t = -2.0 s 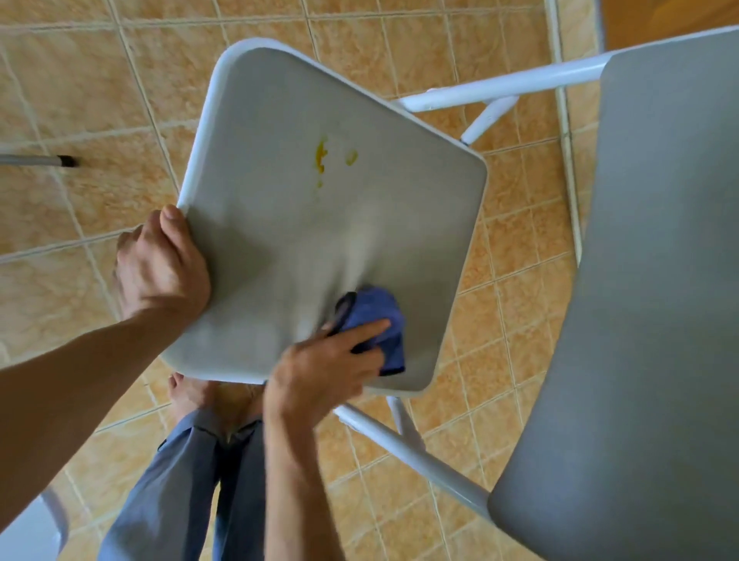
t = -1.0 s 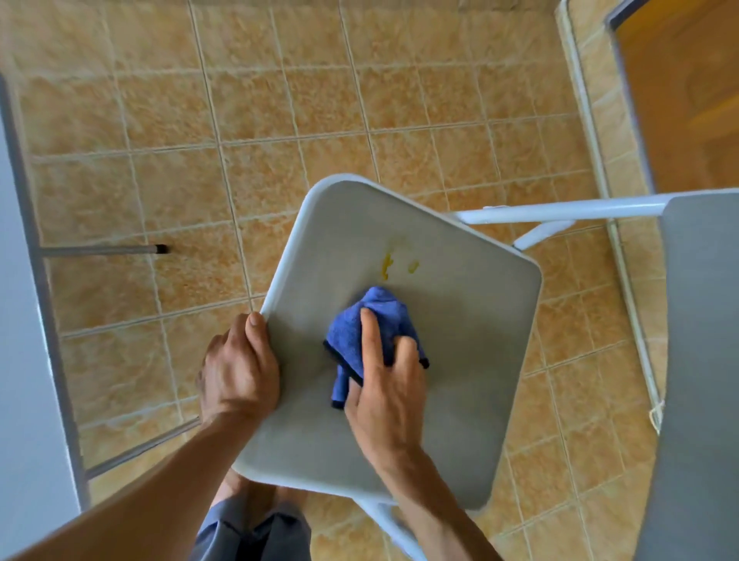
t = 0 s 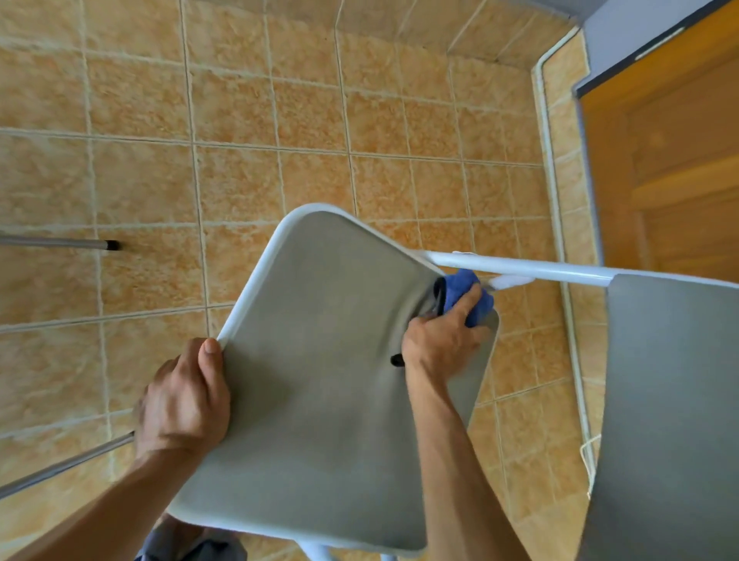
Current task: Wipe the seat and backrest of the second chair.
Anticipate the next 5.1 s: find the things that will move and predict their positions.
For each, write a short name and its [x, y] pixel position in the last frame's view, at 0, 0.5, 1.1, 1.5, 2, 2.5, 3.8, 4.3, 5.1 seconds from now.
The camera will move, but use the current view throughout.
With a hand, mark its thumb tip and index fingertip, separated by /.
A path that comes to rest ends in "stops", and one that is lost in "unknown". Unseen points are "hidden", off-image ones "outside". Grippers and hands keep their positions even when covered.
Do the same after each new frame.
blue cloth with black trim: [461, 296] [496, 336] [491, 332] [420, 302] [491, 312] [277, 285] [358, 413] [285, 467] [412, 421]
right hand: [430, 315]/[477, 283] [495, 346]/[521, 327] [477, 315]/[525, 335] [424, 325]/[446, 300] [473, 312]/[505, 313] [297, 308]/[289, 267] [395, 435]/[374, 392] [301, 512]/[275, 466] [433, 453]/[434, 411]

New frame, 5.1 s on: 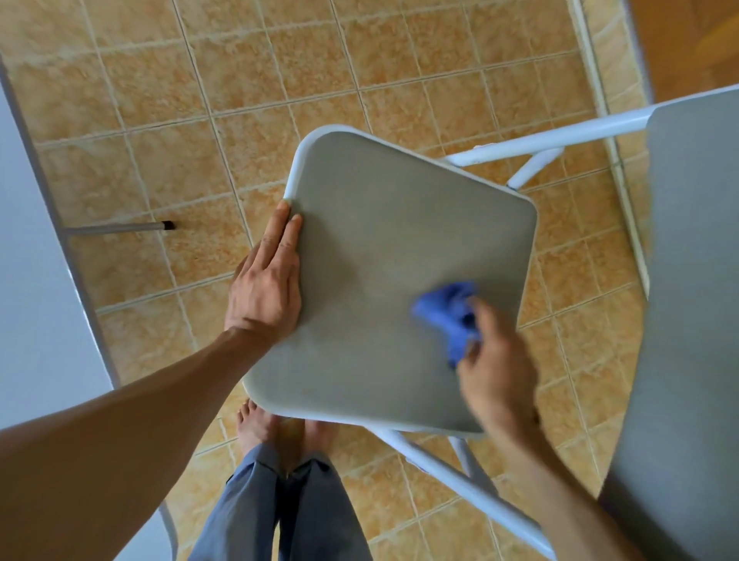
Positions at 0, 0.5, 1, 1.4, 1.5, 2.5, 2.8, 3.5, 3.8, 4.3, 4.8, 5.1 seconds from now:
blue cloth with black trim: [453, 316] [351, 376] [319, 366] [462, 335] [421, 348] outside outside outside outside outside [722, 382] outside
left hand: [290, 256]/[292, 214] [291, 257]/[293, 216] [289, 258]/[291, 218] [291, 258]/[291, 218] [294, 261]/[293, 220] outside outside outside outside outside [729, 412]/[697, 348] outside
right hand: [477, 341]/[472, 303] [389, 400]/[365, 363] [303, 419]/[319, 361] [445, 369]/[481, 336] [379, 387]/[415, 344] outside outside outside outside outside outside outside

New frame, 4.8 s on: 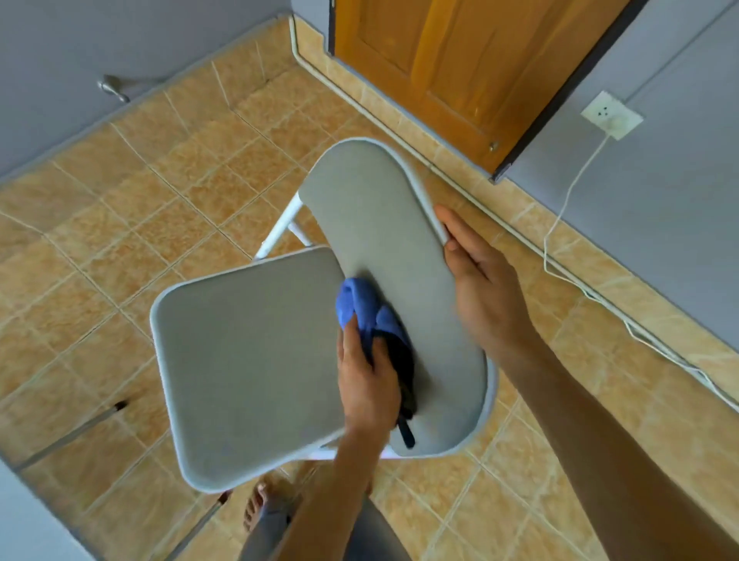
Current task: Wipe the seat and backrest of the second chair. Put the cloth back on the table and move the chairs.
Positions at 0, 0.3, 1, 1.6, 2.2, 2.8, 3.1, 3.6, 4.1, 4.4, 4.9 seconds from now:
blue cloth with black trim: [376, 326] [451, 316] [417, 290] [390, 183] [418, 277] [401, 378] [406, 235] [354, 421] [178, 547] outside outside
left hand: [377, 342]/[364, 315] [461, 359]/[468, 307] [412, 328]/[423, 285] [387, 219]/[398, 187] [424, 312]/[445, 270] [402, 405]/[403, 357] [406, 266]/[418, 227] [340, 419]/[358, 398] outside/[171, 514] outside outside
right hand: [454, 241]/[439, 205] [466, 246]/[449, 223] [489, 280]/[469, 251] [492, 286]/[470, 257] [492, 281]/[472, 256] [494, 280]/[474, 254] [493, 282]/[473, 257] [496, 276]/[476, 255] [156, 540]/[192, 484] outside outside

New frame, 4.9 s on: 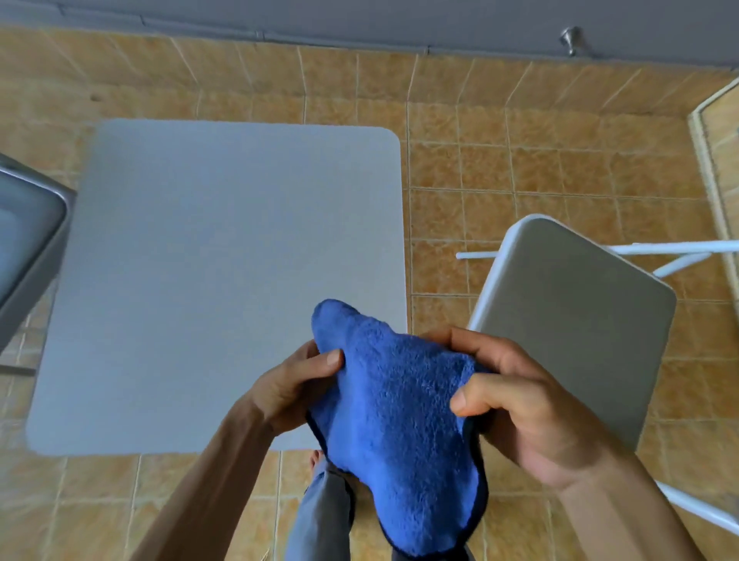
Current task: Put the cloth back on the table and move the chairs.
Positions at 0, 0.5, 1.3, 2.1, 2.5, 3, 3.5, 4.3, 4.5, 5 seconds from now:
blue cloth with black trim: [398, 422] [281, 394] [262, 374] stops
grey folding chair with white frame: [600, 324] [600, 324] [600, 324] [600, 324] [621, 350] [621, 344] [553, 308] [542, 295] [544, 295] [566, 299]
left hand: [358, 355]/[377, 349] [223, 379]/[239, 371] [306, 410]/[308, 372] outside outside outside outside outside outside outside
right hand: [458, 410]/[405, 366] [353, 369]/[344, 344] [355, 437]/[343, 391] outside outside outside outside outside outside outside

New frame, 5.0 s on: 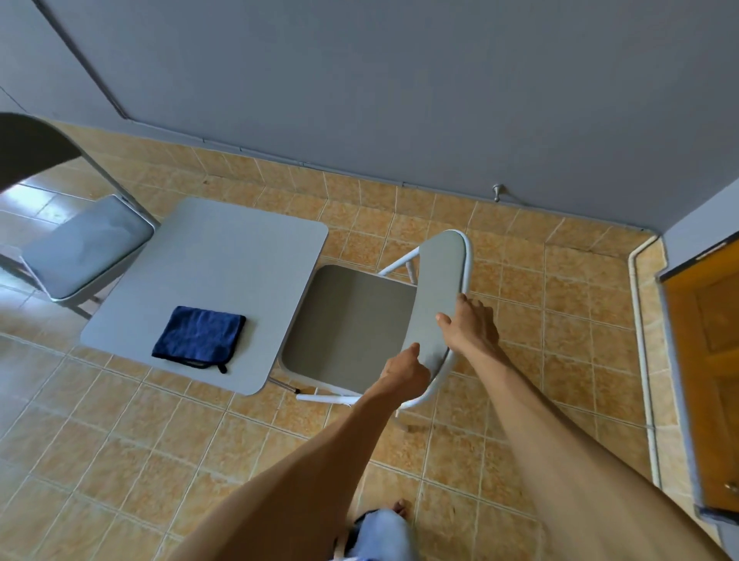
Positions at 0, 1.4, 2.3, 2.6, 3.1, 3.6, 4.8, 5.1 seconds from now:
grey folding chair with white frame: [369, 331] hidden hidden hidden hidden [184, 255] stops
grey folding chair with white frame: [81, 243] [81, 243] [81, 243] [81, 243] outside outside outside outside
left hand: [417, 366]/[416, 345] outside outside outside outside outside outside outside
right hand: [441, 312]/[459, 301] outside outside outside outside outside outside outside

